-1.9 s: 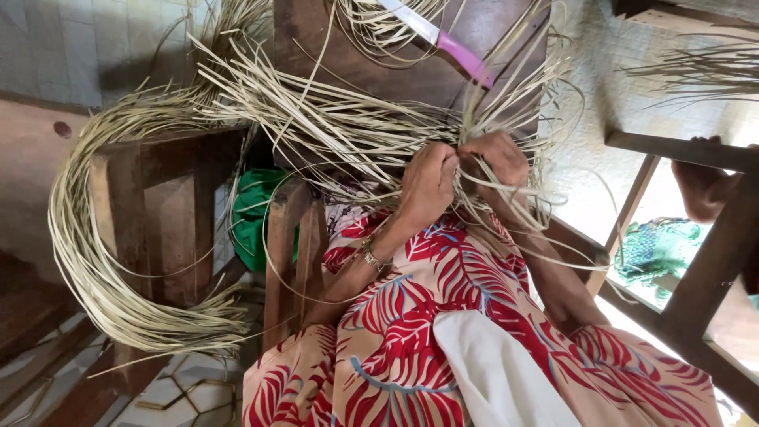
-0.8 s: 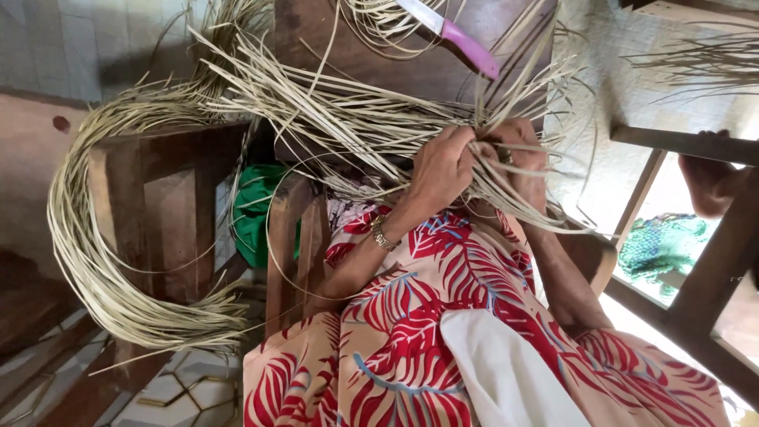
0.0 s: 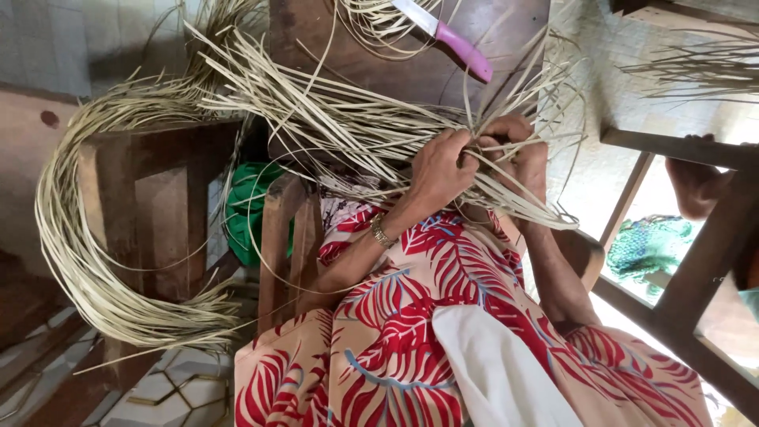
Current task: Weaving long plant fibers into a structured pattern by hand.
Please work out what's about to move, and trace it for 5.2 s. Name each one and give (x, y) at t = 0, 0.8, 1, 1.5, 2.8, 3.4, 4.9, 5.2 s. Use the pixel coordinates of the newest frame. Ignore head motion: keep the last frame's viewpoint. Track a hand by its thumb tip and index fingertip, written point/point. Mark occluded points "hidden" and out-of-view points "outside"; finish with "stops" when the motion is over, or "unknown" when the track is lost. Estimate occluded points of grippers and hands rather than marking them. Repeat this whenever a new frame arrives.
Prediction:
partly woven fiber piece with long loose ends: (479, 171) (475, 173) (477, 172) (473, 173) (477, 113) (469, 119) (445, 113) (444, 119)
left hand: (469, 158)/(467, 152) (469, 155)/(465, 160) (469, 152)/(467, 158) (468, 148)/(467, 152) (456, 102)/(446, 121) (359, 32)/(367, 40) (360, 17)/(357, 4) (356, 3)/outside
right hand: (479, 137)/(484, 133) (486, 151)/(487, 155) (524, 186)/(520, 187) (479, 158)/(479, 142) (461, 249)/(457, 204) (448, 162)/(451, 142) (447, 154)/(448, 148) (445, 156)/(447, 151)

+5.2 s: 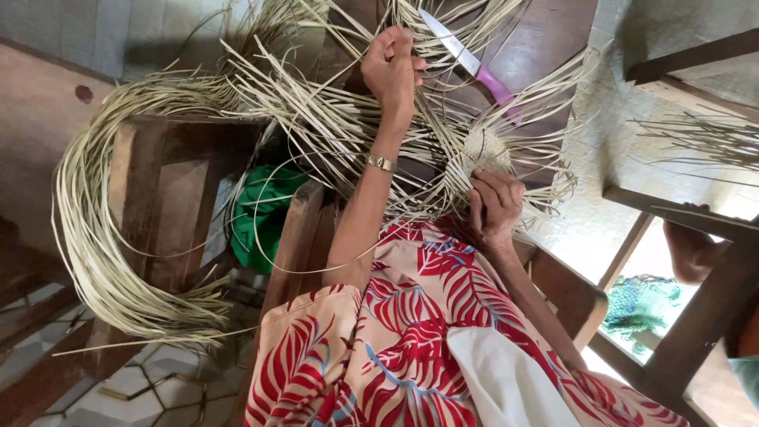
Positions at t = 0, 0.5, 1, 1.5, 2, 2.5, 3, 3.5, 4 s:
partly woven fiber piece with long loose ends: (483, 152) (478, 157) (474, 159) (481, 173) stops
single long plant fiber strip: hidden (401, 29) (434, 90) (488, 190) (495, 197) (529, 213) (443, 176) (495, 168) (498, 153)
left hand: (408, 36)/(404, 31) (406, 31)/(407, 30) (440, 97)/(442, 97) (488, 202)/(493, 202) (484, 219)/(483, 222) (468, 225)/(465, 233) (433, 188)/(439, 191) (489, 178)/(495, 178) (481, 147)/(486, 149)
right hand: (471, 186)/(472, 182) (470, 187)/(471, 182) (473, 186)/(473, 179) (490, 196)/(490, 184) (522, 190)/(515, 188) (648, 187)/(635, 191) (738, 214)/(717, 201) (494, 182)/(495, 168) (535, 180)/(534, 176)

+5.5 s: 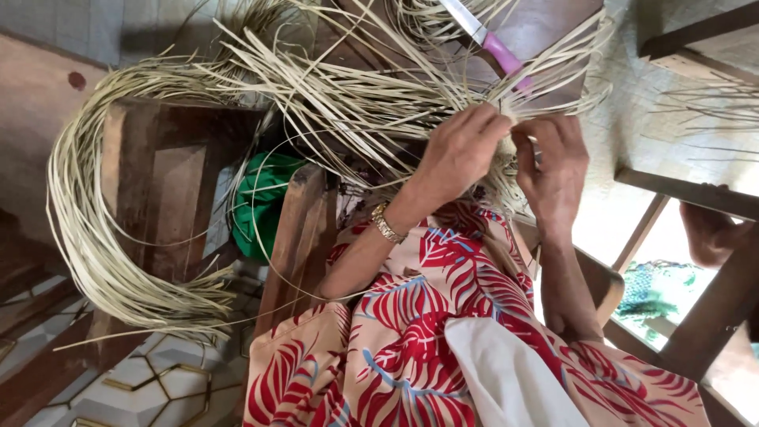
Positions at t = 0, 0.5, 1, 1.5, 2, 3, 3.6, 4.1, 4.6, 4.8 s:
single long plant fiber strip: (512, 120) (513, 124) (493, 112) (450, 80) (546, 137) (491, 103) (513, 98) (497, 98) (481, 98) (474, 97)
left hand: (495, 129)/(509, 130) (501, 128)/(506, 134) (451, 52)/(457, 53) outside (540, 154)/(552, 142) (397, 25)/(400, 22) (323, 26)/(325, 25) (535, 150)/(543, 142) (468, 40)/(473, 41) (454, 26)/(458, 29)
right hand: (521, 135)/(517, 134) (520, 134)/(515, 137) (527, 162)/(525, 169) (617, 156)/(611, 159) (540, 155)/(532, 151) (566, 173)/(566, 174) outside/(746, 186) (528, 177)/(514, 165) (481, 189)/(478, 182) (485, 189)/(482, 182)

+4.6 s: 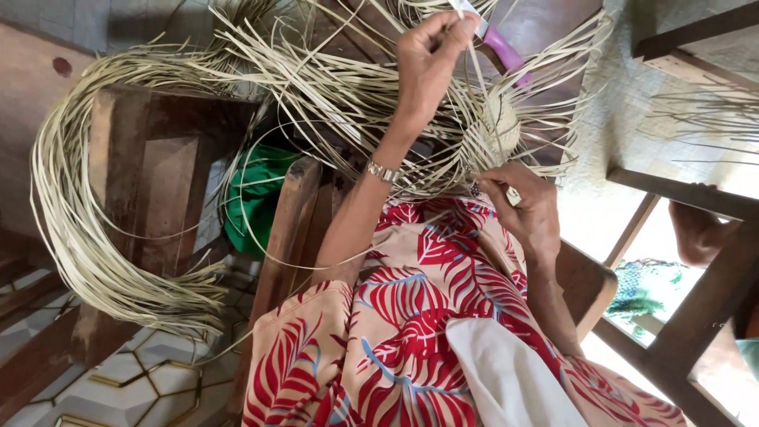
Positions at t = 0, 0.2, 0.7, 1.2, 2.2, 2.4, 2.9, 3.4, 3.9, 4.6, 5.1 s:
partly woven fiber piece with long loose ends: (495, 127) (495, 127) (476, 132) (476, 137) (493, 138) (490, 139) (479, 145) (479, 141) (483, 149) (492, 150) (490, 155)
single long plant fiber strip: (482, 89) (475, 88) (455, 89) (454, 84) hidden hidden hidden hidden hidden hidden hidden
left hand: (470, 29)/(475, 30) (456, 15)/(460, 19) (410, 73)/(389, 47) (476, 124)/(459, 133) (462, 121)/(457, 134) (465, 124)/(460, 136) (467, 131)/(463, 139) (466, 145)/(466, 143) (464, 141)/(468, 143) (475, 146)/(480, 147) (473, 152)/(476, 154)
right hand: (480, 182)/(477, 174) (485, 182)/(481, 175) (491, 129)/(490, 133) (490, 119)/(494, 124) (489, 150)/(511, 118) (488, 160)/(510, 118) (476, 148)/(472, 137) (472, 131)/(475, 123) (473, 157)/(477, 153) (486, 135)/(484, 126) (497, 146)/(494, 142)

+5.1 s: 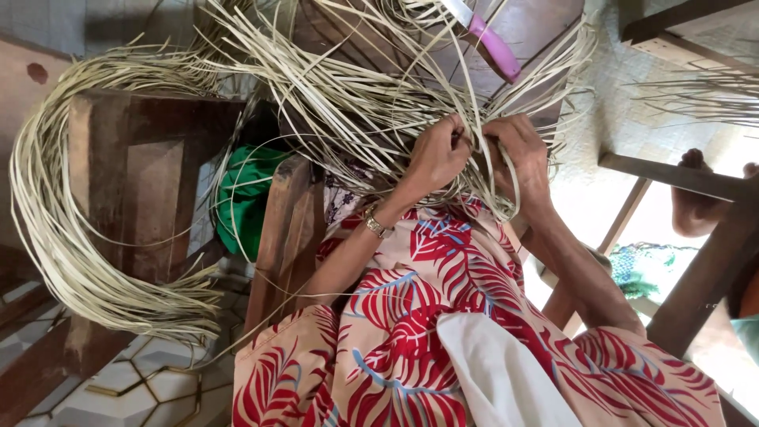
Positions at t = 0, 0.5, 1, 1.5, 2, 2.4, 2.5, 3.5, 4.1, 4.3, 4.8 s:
partly woven fiber piece with long loose ends: (479, 149) (479, 150) (491, 150) (484, 153) (495, 152) (489, 155) (489, 155) (488, 154) (492, 154) (487, 152) (496, 149)
left hand: (464, 146)/(467, 147) (463, 142)/(471, 145) (473, 148)/(473, 146) (470, 144)/(474, 140) (477, 165)/(478, 141) (475, 147)/(477, 137) (474, 153)/(476, 142) (474, 154)/(475, 142) (473, 149)/(472, 130) (472, 150)/(478, 140) (478, 154)/(477, 151)
right hand: (487, 138)/(484, 135) (487, 142)/(486, 138) (477, 147)/(482, 124) (480, 159)/(487, 150) (497, 131)/(492, 132) (488, 133)/(488, 125) (490, 135)/(491, 126) (485, 130)/(491, 126) (506, 144)/(506, 141) (500, 155)/(502, 158) (474, 208)/(474, 193)

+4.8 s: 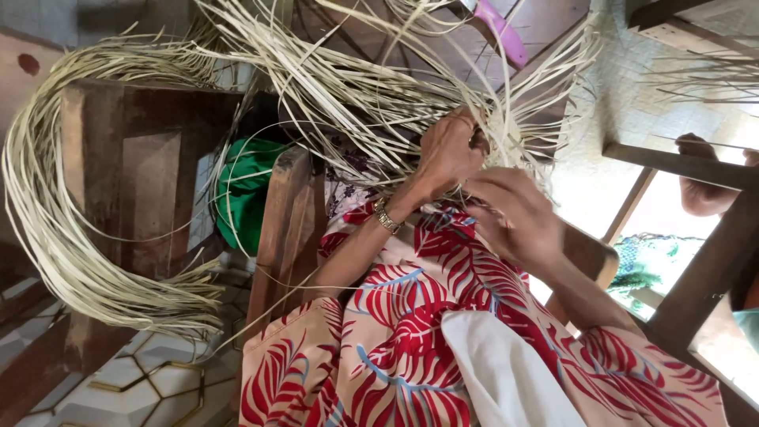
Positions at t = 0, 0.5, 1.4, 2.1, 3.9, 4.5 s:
partly woven fiber piece with long loose ends: (498, 140) (488, 131) (481, 132) stops
knife with pink-purple handle: (482, 7) (482, 7) (482, 7) (482, 7) (467, 10) outside
left hand: (479, 145)/(478, 142) (479, 126)/(469, 131) outside (457, 41)/(466, 27) unknown
right hand: (476, 202)/(475, 186) (473, 159)/(488, 144) (562, 186)/(535, 166) (491, 80)/(492, 64) (483, 14)/(481, 8) (500, 8)/(489, 5)

